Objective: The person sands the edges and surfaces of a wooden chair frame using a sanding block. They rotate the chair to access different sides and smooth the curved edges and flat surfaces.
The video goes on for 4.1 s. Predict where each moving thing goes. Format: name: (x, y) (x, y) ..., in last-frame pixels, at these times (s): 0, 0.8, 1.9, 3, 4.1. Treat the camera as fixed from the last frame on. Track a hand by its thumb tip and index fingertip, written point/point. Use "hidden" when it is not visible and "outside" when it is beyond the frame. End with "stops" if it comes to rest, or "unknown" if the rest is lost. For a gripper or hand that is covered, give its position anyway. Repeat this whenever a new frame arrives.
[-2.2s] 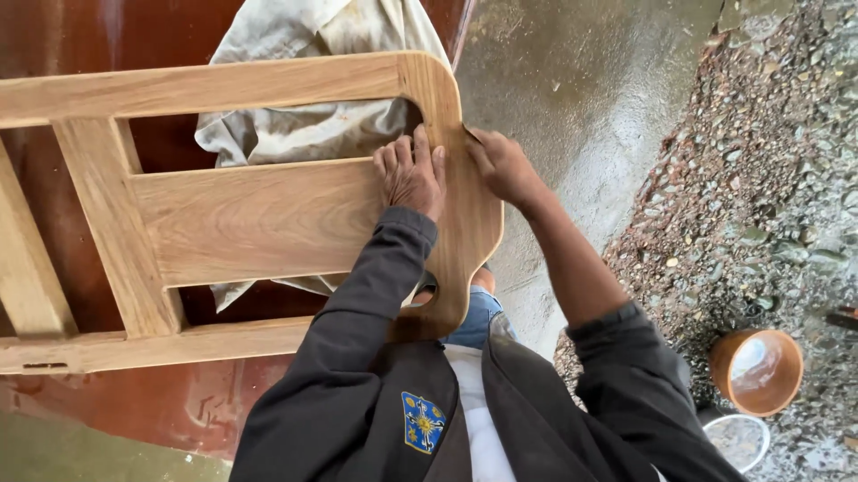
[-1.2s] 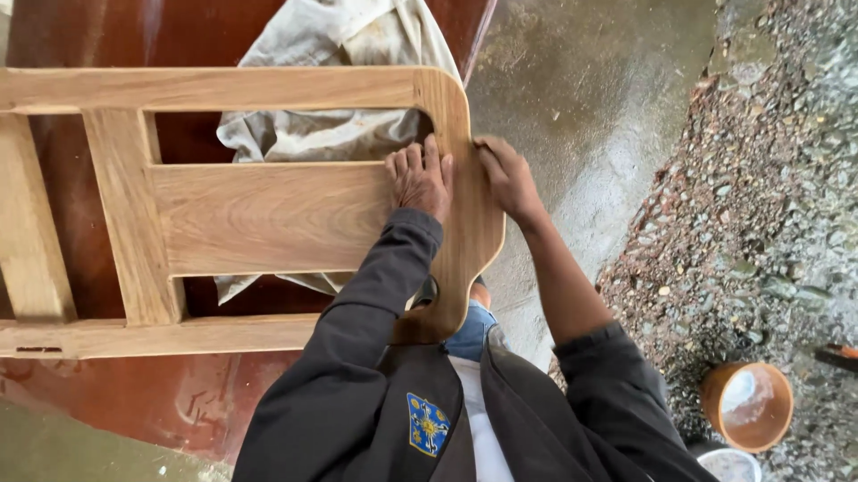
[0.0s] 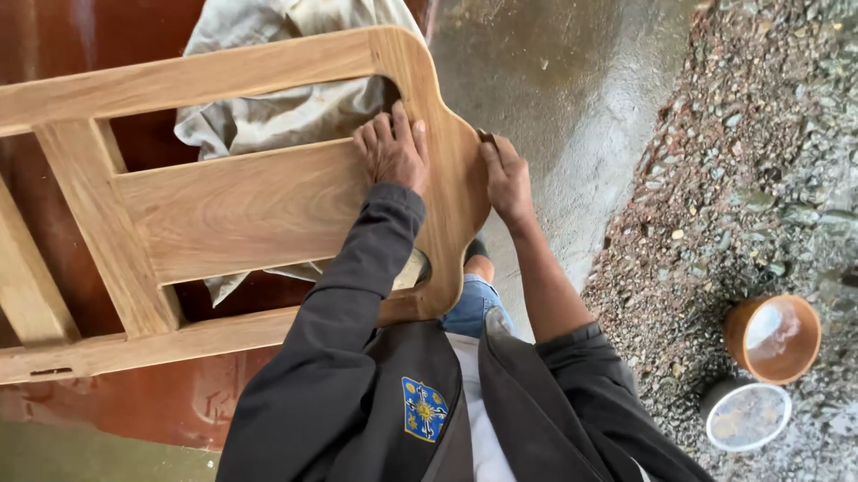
wooden chair back frame: (188, 221) (212, 228) (206, 254) (238, 252) (252, 275)
folded reddish-brown sandpaper: (484, 137) (497, 159) (463, 120) (468, 91) hidden
left hand: (421, 124)/(398, 104) (436, 148)/(418, 129) (451, 163)/(427, 150) (439, 110)/(418, 121) (466, 167)/(458, 193)
right hand: (488, 144)/(477, 137) (499, 168)/(491, 161) (466, 125)/(462, 124) (475, 96)/(462, 92) (379, 73)/(371, 50)

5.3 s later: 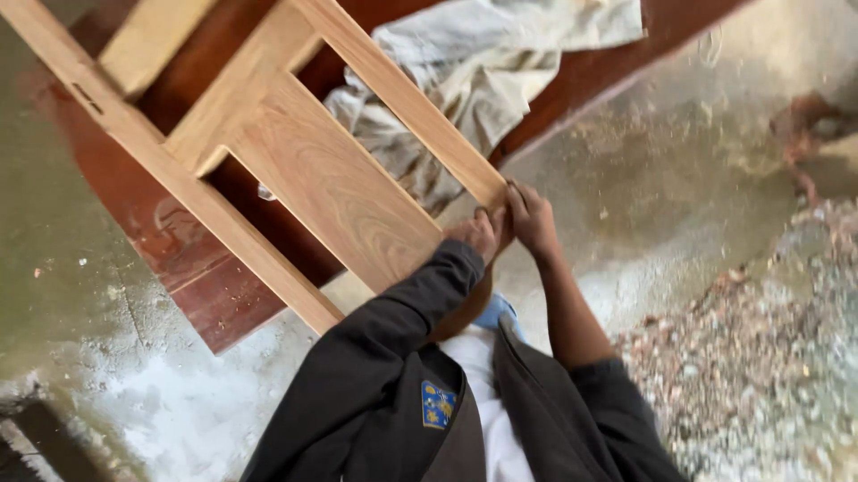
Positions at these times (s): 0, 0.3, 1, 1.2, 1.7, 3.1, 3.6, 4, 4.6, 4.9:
folded reddish-brown sandpaper: hidden (513, 187) (511, 195) (517, 201) (524, 204) hidden hidden (524, 199) (526, 220) (523, 213)
right hand: (511, 186)/(506, 178) (516, 192)/(508, 181) (516, 202)/(509, 190) (522, 212)/(516, 197) (527, 217)/(524, 204) (490, 292)/(497, 272) (512, 235)/(523, 223) (524, 202)/(524, 190) (520, 232)/(525, 213) (521, 207)/(520, 191)

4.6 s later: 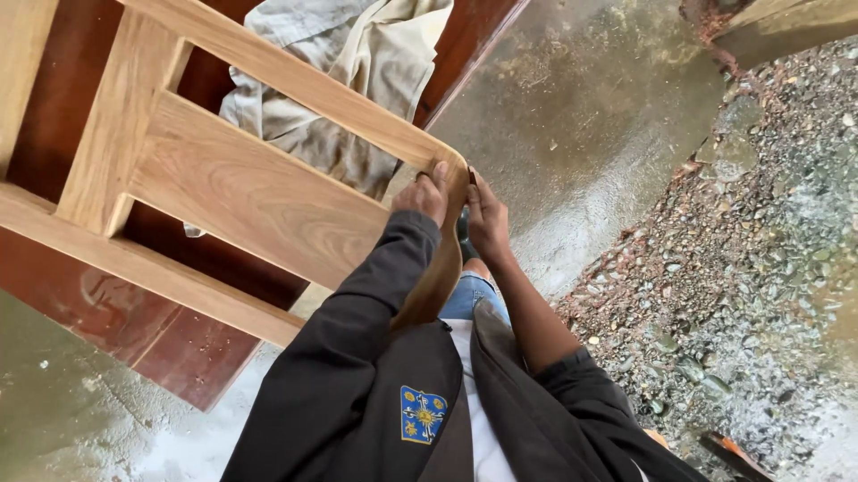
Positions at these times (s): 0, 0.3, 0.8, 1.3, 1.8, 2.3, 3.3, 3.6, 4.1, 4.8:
folded reddish-brown sandpaper: (472, 174) (466, 168) (457, 157) hidden hidden hidden hidden hidden hidden (469, 187)
left hand: (445, 168)/(429, 191) (442, 164)/(427, 190) (441, 164)/(425, 187) (443, 166)/(428, 189) (441, 203)/(417, 213) (432, 188)/(422, 191) (446, 200)/(436, 200) (444, 186)/(435, 186) (438, 197)/(434, 194) (438, 191)/(430, 185)
right hand: (469, 188)/(469, 167) (463, 162)/(457, 146) (461, 167)/(455, 150) (441, 154)/(437, 141) (458, 191)/(458, 165) (464, 196)/(467, 173) (447, 240)/(460, 208) (458, 170)/(470, 143) (453, 245)/(453, 220) (468, 200)/(468, 177)

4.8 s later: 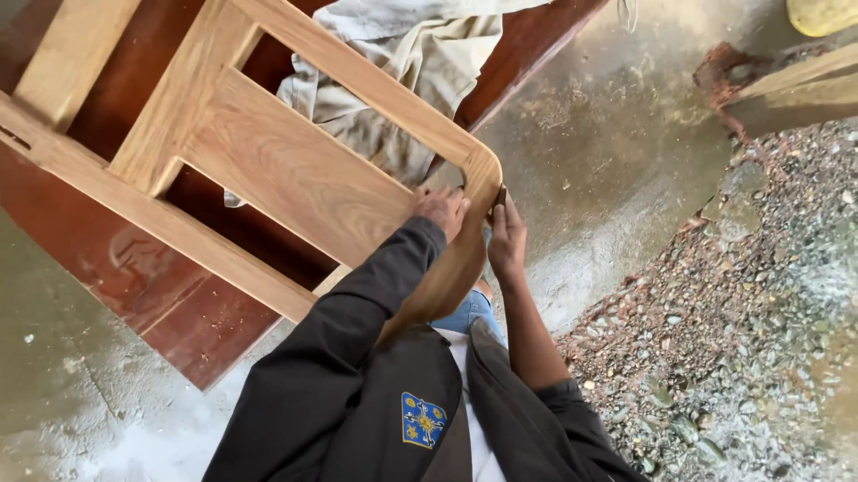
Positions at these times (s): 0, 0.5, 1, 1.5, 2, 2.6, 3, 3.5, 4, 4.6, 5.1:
wooden chair back frame: (255, 147) (251, 155) (260, 150) (266, 148) (262, 154) (253, 162) (255, 164) (288, 177) (269, 161) (263, 152) (266, 145)
folded reddish-brown sandpaper: (501, 195) (501, 161) (482, 138) (505, 153) (496, 131) (445, 175) (460, 149) (467, 140) (465, 95) hidden hidden
left hand: (470, 198)/(461, 193) (480, 194)/(464, 191) (493, 179)/(458, 197) (477, 168)/(462, 183) (451, 240)/(419, 221) (444, 265)/(396, 268) (326, 364)/(295, 408) (489, 205)/(457, 199) (420, 238)/(385, 272) (382, 267)/(387, 288) (392, 246)/(385, 277)
right hand: (500, 207)/(501, 187) (503, 167)/(496, 158) (490, 140)/(477, 135) (515, 153)/(501, 150) (510, 134)/(490, 125) (459, 183)/(439, 169) (474, 152)/(454, 142) (481, 142)/(465, 138) (479, 101)/(458, 96) (456, 34)/(436, 24) (447, 23)/outside

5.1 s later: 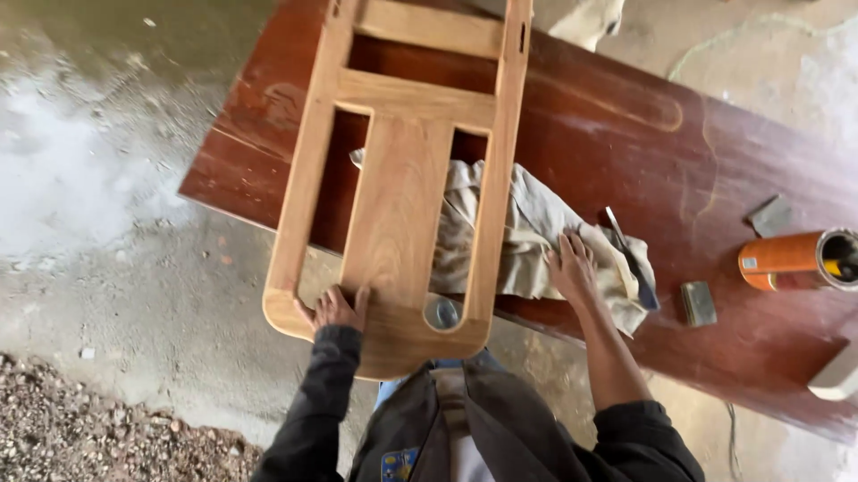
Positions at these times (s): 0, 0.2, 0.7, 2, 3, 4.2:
wooden chair back frame: (402, 167) (407, 165) (401, 160) (398, 169) (399, 167) (421, 110)
left hand: (368, 292)/(338, 298) (346, 307)/(330, 317) (356, 292)/(331, 305) (356, 285)/(335, 302) (353, 275)/(339, 288) (428, 254)/(430, 274)
right hand: (549, 256)/(561, 237) (567, 249)/(574, 231) (492, 259)/(509, 235) (468, 281)/(499, 241) (469, 316)/(455, 312) (593, 296)/(576, 234)

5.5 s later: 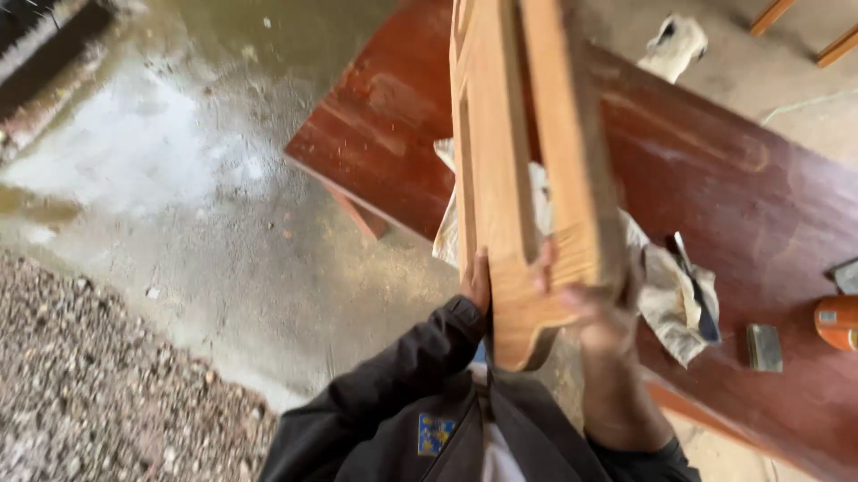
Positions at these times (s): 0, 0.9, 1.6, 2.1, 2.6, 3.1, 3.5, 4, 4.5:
wooden chair back frame: (499, 120) (541, 134) (503, 169) (482, 177) (466, 184) (485, 191) (494, 211) (505, 243) (502, 246)
folded reddish-brown sandpaper: (636, 260) (636, 260) (636, 260) (636, 260) (636, 260) (666, 248) stops
left hand: (489, 243)/(493, 244) (504, 118)/(481, 97) (458, 261)/(431, 250) (436, 263)/(416, 259) (433, 273)/(392, 268) (605, 316)/(590, 285) (595, 335)/(585, 295) (537, 339)/(492, 319) (612, 315)/(597, 279)
right hand: (570, 280)/(583, 203) (520, 333)/(540, 224) (488, 370)/(458, 321) (454, 370)/(436, 326) (632, 304)/(633, 293) (661, 264)/(663, 265) (713, 270)/(722, 256) (721, 286)/(727, 273) (767, 300)/(764, 289)

